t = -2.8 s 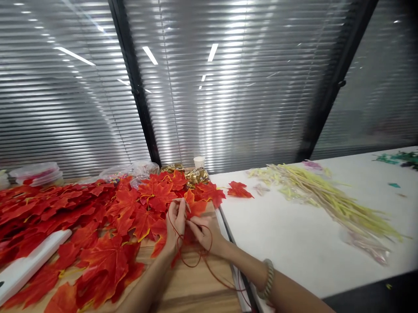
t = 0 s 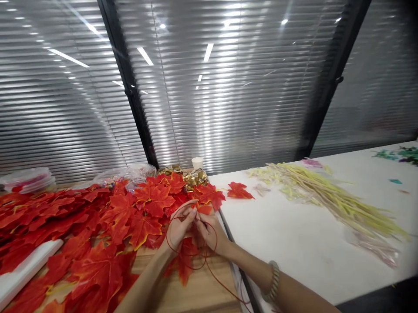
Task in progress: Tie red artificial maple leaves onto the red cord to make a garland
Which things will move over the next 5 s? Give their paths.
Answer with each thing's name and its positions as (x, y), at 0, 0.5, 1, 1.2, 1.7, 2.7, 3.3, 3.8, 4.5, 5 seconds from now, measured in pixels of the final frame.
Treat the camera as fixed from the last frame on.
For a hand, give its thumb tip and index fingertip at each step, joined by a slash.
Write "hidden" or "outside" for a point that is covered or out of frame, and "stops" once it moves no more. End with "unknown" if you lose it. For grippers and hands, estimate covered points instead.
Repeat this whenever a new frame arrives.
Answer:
red cord: (204, 247) (206, 245) (202, 234) (207, 229) (215, 224) (209, 224) (217, 208) (230, 190) (227, 188) (211, 209)
red artificial maple leaf: (203, 208) (201, 209) (188, 214) (186, 219) (186, 216) (196, 219) (195, 212) (201, 208) (204, 236) (208, 242)
red artificial maple leaf: (183, 261) (183, 257) (172, 253) (171, 252) (172, 256) (182, 261) (175, 260) (173, 261) (175, 281) (175, 281)
left hand: (197, 210)/(197, 201) (195, 208)/(195, 204) (177, 199)/(181, 204) (177, 200)/(181, 207) (173, 199)/(178, 204) (192, 207)/(194, 212) (188, 203)/(187, 198) (180, 200)/(184, 191) (197, 212)/(202, 213) (196, 210)/(208, 207)
right hand: (196, 219)/(196, 230) (197, 216)/(194, 225) (195, 218)/(195, 217) (197, 219)/(197, 217) (200, 218)/(197, 217) (200, 215)/(195, 209) (212, 197)/(209, 197) (236, 183)/(235, 186) (231, 184)/(227, 187) (216, 194)/(211, 195)

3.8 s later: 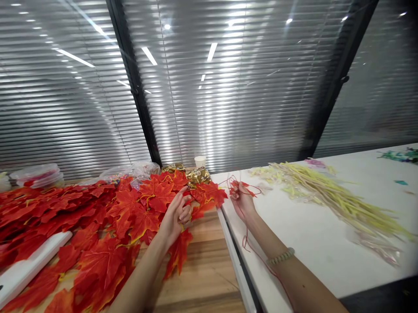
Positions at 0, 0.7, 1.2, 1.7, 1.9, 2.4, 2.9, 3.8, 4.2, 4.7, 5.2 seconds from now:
red cord: (233, 187) (229, 186) (213, 205) (214, 209) (214, 209) (215, 206) (215, 205) (213, 208) (210, 210) stops
red artificial maple leaf: (204, 203) (207, 230) (211, 236) stops
red artificial maple leaf: (178, 251) (180, 271) stops
left hand: (183, 196)/(188, 188) (200, 208)/(204, 209) (199, 206)/(210, 203) (199, 206)/(204, 202) (201, 209)/(203, 198) (198, 207)/(196, 199) (194, 204)/(192, 204) (194, 203)/(192, 198) (194, 205)/(193, 198) (196, 207)/(193, 195) (199, 209)/(197, 197)
right hand: (239, 181)/(237, 184) (233, 181)/(229, 185) (219, 190)/(213, 192) (212, 198)/(208, 196) (216, 194)/(212, 194) (218, 191)/(216, 193) (219, 190)/(216, 191) (213, 196)/(212, 189) (213, 197)/(210, 186) (212, 197)/(208, 190) (212, 197)/(210, 194)

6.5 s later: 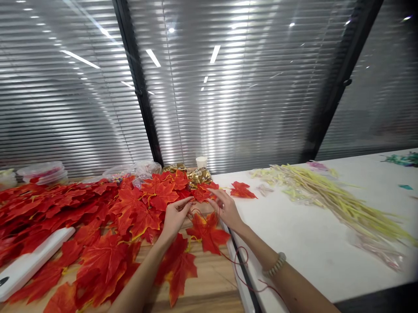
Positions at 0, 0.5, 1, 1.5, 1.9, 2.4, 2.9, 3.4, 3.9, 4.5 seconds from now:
red cord: (202, 211) (197, 212) (196, 210) (196, 209) (196, 209) (194, 211) (195, 212) (195, 212) (196, 212) (205, 254)
left hand: (193, 203)/(194, 197) (187, 200)/(187, 194) (187, 199)/(187, 194) (186, 199)/(186, 194) (187, 200)/(186, 194) (188, 201)/(188, 195) (189, 202)/(190, 196) (192, 203)/(193, 199) (192, 204)/(195, 201) (194, 206)/(197, 202)
right hand: (211, 201)/(207, 190) (206, 208)/(202, 196) (209, 208)/(202, 200) (206, 210)/(200, 205) (204, 212)/(199, 203) (202, 214)/(196, 203) (202, 215)/(196, 206) (202, 215)/(196, 209) stops

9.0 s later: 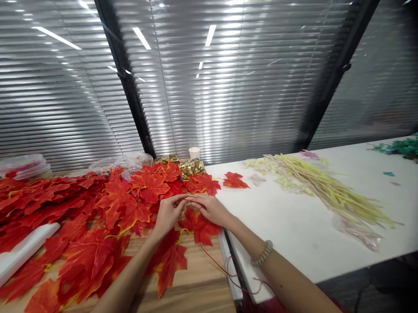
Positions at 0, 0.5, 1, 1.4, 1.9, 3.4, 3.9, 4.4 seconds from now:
left hand: (187, 200)/(190, 195) (188, 199)/(190, 196) (188, 199)/(191, 195) (188, 200)/(192, 196) (189, 201)/(192, 198) (191, 203)/(194, 203) stops
right hand: (194, 205)/(185, 200) (195, 203)/(187, 199) (194, 204)/(186, 200) (194, 206)/(186, 202) (194, 207)/(187, 204) (195, 207)/(189, 206) stops

